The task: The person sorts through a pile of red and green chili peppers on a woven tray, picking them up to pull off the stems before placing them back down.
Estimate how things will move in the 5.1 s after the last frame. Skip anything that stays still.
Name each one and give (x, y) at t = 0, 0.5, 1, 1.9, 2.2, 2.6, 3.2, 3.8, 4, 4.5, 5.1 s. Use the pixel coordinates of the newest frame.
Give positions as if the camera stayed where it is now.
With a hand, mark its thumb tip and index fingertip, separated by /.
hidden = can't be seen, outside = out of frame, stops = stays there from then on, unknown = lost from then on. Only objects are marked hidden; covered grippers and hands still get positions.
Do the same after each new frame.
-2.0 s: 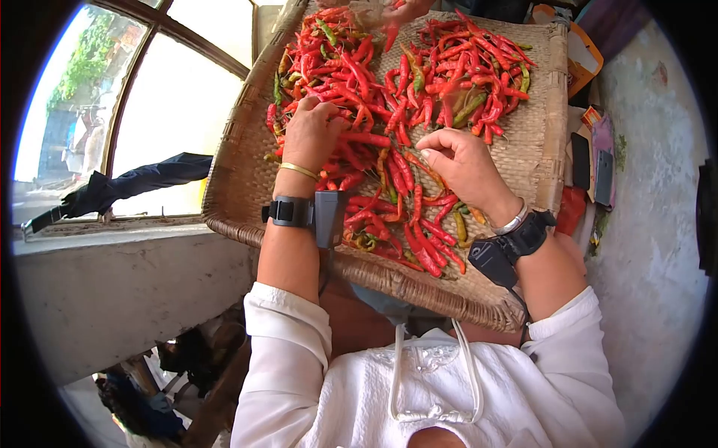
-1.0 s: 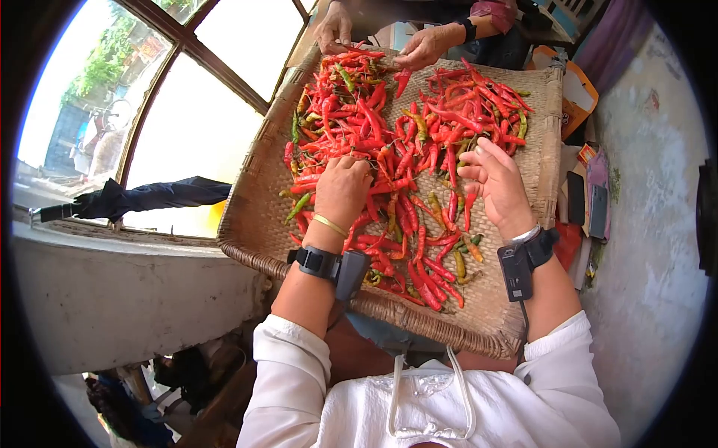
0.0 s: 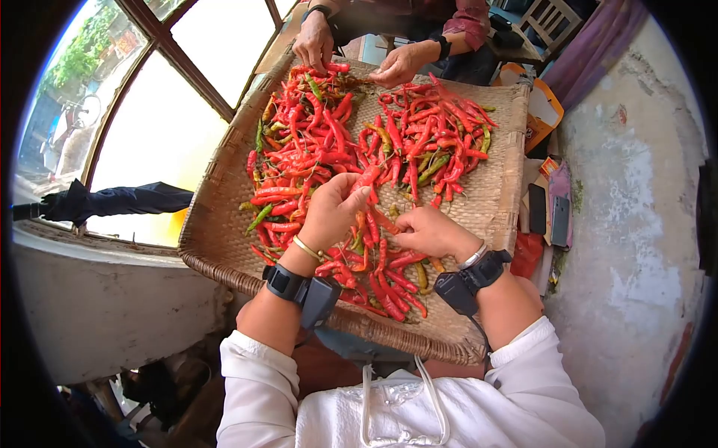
red chili pepper: (366, 179) (395, 203) hidden hidden hidden hidden hidden hidden hidden hidden hidden
orange-green chili pepper: hidden hidden hidden hidden hidden hidden (416, 186) (423, 151) (423, 151) (423, 151) hidden
left hand: (367, 188)/(367, 184) (388, 207)/(394, 208) (325, 207)/(318, 204) (348, 213)/(343, 205) (360, 231)/(363, 217) (362, 228)/(359, 225) (374, 218)/(376, 213) (371, 235)/(378, 222) (371, 224)/(376, 216) (364, 236)/(364, 231) (355, 236)/(358, 235)
right hand: (396, 237)/(399, 235) (405, 191)/(398, 192) (455, 153)/(448, 146) (439, 158)/(427, 158) (406, 188)/(399, 186) (391, 215)/(387, 210) (416, 178)/(415, 188) (393, 247)/(392, 237) (395, 243)/(399, 234) (402, 228)/(397, 222) (402, 196)/(400, 189)

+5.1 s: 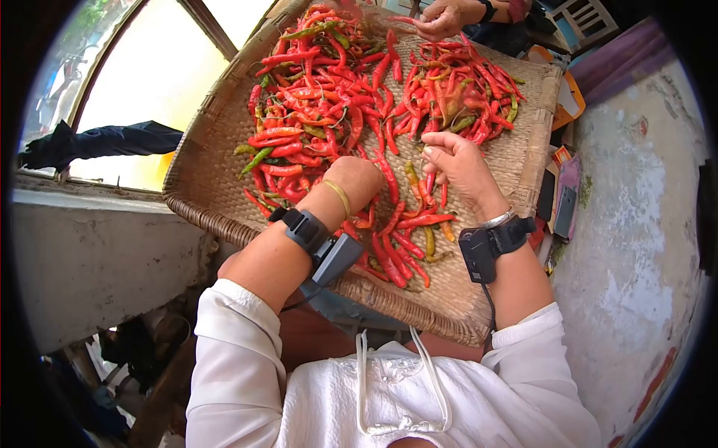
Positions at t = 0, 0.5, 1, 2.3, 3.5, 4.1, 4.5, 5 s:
long red chili pepper: hidden hidden hidden hidden hidden (407, 188) (440, 143) hidden
left hand: (364, 188)/(367, 188) (394, 182)/(396, 169) (320, 143)/(316, 116) (391, 165)/(392, 160) (350, 144)/(351, 134) (402, 190)/(404, 181) (386, 171)/(382, 165) (401, 160)/(399, 155)
right hand: (426, 149)/(422, 142) (406, 182)/(403, 172) (409, 190)/(400, 176) (419, 194)/(420, 176) (434, 159)/(422, 153) (417, 166)/(406, 164) (485, 125)/(476, 115) (399, 204)/(397, 206)

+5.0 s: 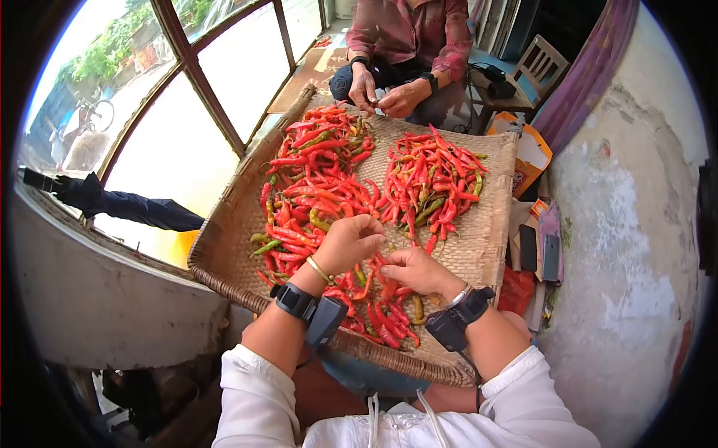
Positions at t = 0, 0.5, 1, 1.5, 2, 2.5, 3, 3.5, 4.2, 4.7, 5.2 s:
long red chili pepper: hidden hidden hidden hidden hidden hidden hidden (372, 241) (417, 194) hidden hidden
left hand: (381, 239)/(379, 235) (365, 256)/(370, 232) (368, 251)/(371, 241) (382, 231)/(373, 228) (321, 205)/(320, 184) (346, 219)/(351, 206) (343, 226)/(344, 224) (375, 252)/(367, 246) (313, 229)/(304, 214) (320, 235)/(325, 214) (349, 235)/(347, 229)
right hand: (382, 272)/(382, 275) (417, 220)/(407, 220) (398, 239)/(393, 235) (381, 259)/(378, 258) (429, 205)/(419, 204) (392, 244)/(384, 244) (391, 249)/(383, 247) (375, 270)/(369, 259) (426, 210)/(419, 207) (386, 252)/(380, 250) (383, 257)/(379, 252)

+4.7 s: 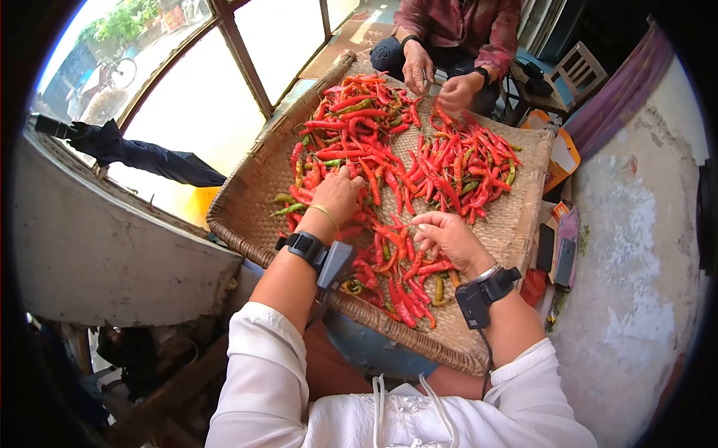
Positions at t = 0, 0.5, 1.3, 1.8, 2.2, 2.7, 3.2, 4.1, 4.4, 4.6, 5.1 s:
yellow-green chili pepper: hidden hidden (398, 214) (408, 220) (408, 232) (471, 149) (450, 139) stops
orange-red chili pepper: hidden hidden hidden hidden hidden hidden (411, 228) (455, 148) stops
short red chili pepper: hidden hidden hidden hidden hidden hidden hidden (422, 222) (441, 207) hidden hidden
left hand: (351, 202)/(358, 181) (385, 204)/(384, 198) (390, 219)/(393, 208) (395, 224)/(391, 220) (397, 232)/(398, 227) (397, 221)/(397, 216) (403, 211)/(407, 207) (409, 242)/(414, 232) (400, 231)/(398, 226) (405, 227)/(402, 218) (425, 217)/(426, 208)
right hand: (421, 226)/(414, 224) (417, 231)/(412, 226) (412, 236)/(411, 227) (429, 226)/(425, 225) (416, 241)/(408, 235) (477, 183)/(469, 173) (420, 241)/(420, 248) (419, 243)/(418, 234) (435, 229)/(430, 231) (478, 180)/(472, 164) (418, 226)/(418, 214)

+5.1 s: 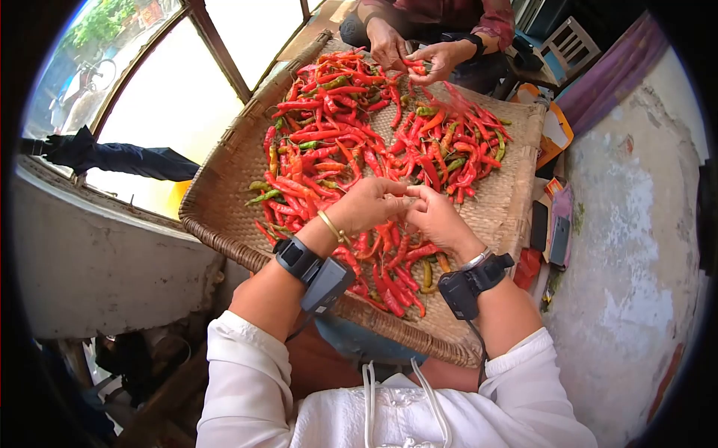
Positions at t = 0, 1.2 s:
left hand: (406, 200)/(408, 190) (351, 206)/(347, 207)
right hand: (400, 209)/(400, 195) (419, 243)/(422, 238)

